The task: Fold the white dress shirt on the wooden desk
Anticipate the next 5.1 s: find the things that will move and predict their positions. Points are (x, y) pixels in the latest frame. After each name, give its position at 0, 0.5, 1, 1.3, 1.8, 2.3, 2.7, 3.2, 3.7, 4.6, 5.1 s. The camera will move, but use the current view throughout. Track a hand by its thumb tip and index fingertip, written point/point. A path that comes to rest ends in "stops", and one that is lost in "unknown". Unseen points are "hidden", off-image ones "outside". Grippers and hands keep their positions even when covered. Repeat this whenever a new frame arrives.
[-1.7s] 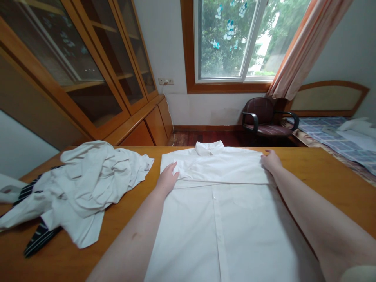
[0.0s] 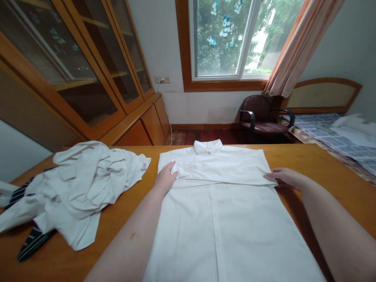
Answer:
left hand: (176, 172)/(174, 162) (176, 171)/(174, 162) (176, 171)/(174, 161) (175, 170)/(173, 160) (153, 158)/(154, 155) (172, 165)/(171, 161) (173, 168)/(172, 167) (166, 166)/(166, 165) stops
right hand: (264, 174)/(269, 178) (265, 162)/(265, 167) (263, 176)/(265, 176) (265, 180)/(265, 177) (259, 173)/(264, 176) (269, 166)/(268, 175) (262, 177)/(265, 177) (264, 175)/(262, 174) (262, 169)/(264, 174) (253, 149)/(255, 155) (251, 149)/(255, 153)

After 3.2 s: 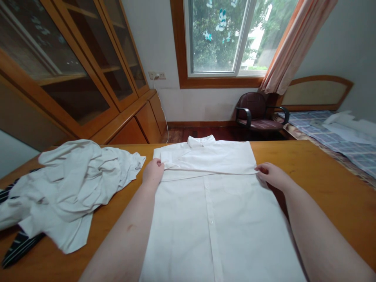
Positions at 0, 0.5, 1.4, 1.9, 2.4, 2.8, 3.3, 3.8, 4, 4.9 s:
left hand: (162, 165)/(162, 163) (162, 163)/(161, 164) (164, 164)/(162, 165) (163, 164)/(162, 165) (161, 164)/(162, 165) (161, 165)/(161, 166) (167, 163)/(163, 153) (177, 169)/(175, 159) (176, 168)/(175, 159) unknown
right hand: (259, 172)/(257, 171) (256, 166)/(259, 171) (248, 146)/(250, 152) (246, 146)/(251, 150) (235, 151)/(237, 146) (239, 148)/(242, 146) (229, 159)/(232, 149) (233, 173)/(233, 161) (252, 166)/(255, 166) (258, 170)/(259, 170)

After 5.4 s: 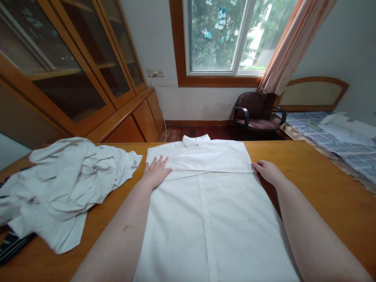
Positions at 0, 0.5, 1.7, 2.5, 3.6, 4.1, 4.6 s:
left hand: (171, 168)/(168, 158) (240, 180)/(234, 168) (260, 189)/(257, 177) (263, 185)/(258, 173) (261, 187)/(260, 182) (259, 180)/(258, 170) (264, 186)/(260, 174)
right hand: (252, 165)/(255, 172) (255, 157)/(253, 159) (237, 145)/(241, 147) (239, 144)/(241, 146) (239, 144)/(243, 146) (240, 140)/(242, 144) (244, 141)/(243, 145)

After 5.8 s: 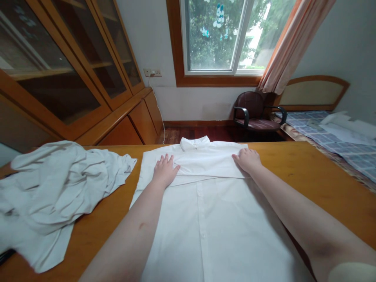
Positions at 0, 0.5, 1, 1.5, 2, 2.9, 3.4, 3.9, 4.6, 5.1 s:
left hand: (178, 165)/(172, 156) (178, 165)/(172, 156) (170, 159)/(164, 154) (165, 160)/(150, 155) (163, 158)/(160, 157) (158, 160)/(154, 150) (153, 163)/(152, 155) (151, 164)/(149, 159) (191, 166)/(186, 158) (262, 190)/(255, 174)
right hand: (231, 155)/(236, 149) (230, 148)/(234, 142) (235, 152)/(245, 145) (228, 166)/(232, 156) (255, 161)/(255, 168) (258, 179)/(258, 177) (255, 176)/(258, 176) (252, 176)/(252, 178) (254, 170)/(256, 176) (261, 163)/(257, 166)

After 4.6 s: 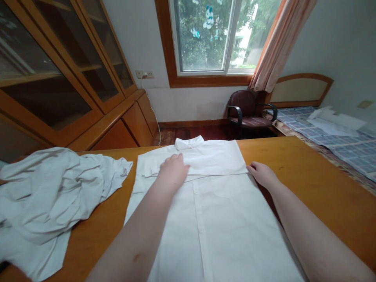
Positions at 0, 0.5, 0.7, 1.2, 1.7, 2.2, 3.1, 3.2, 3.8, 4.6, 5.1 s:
left hand: (187, 165)/(182, 158) (256, 184)/(249, 169) (256, 184)/(250, 172) (255, 183)/(252, 170) (257, 184)/(254, 171) (258, 186)/(255, 173) stops
right hand: (248, 166)/(250, 172) (254, 158)/(250, 162) (239, 156)/(243, 161) (234, 148)/(239, 151) (235, 145)/(236, 145) (238, 141)/(236, 143) (237, 142)/(238, 143) (237, 142)/(238, 142) (244, 142)/(240, 139) (236, 144)/(238, 144) (236, 143)/(236, 144)

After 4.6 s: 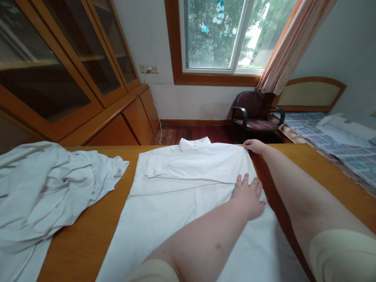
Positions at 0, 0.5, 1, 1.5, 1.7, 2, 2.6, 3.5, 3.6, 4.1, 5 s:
left hand: (268, 201)/(262, 182) (268, 202)/(262, 183) (268, 201)/(262, 183) (269, 202)/(265, 184) (268, 201)/(265, 184) (268, 201)/(266, 185) (269, 201)/(258, 179) (269, 200)/(259, 179) (269, 200)/(259, 179) (268, 196)/(257, 175) (257, 180)/(244, 164)

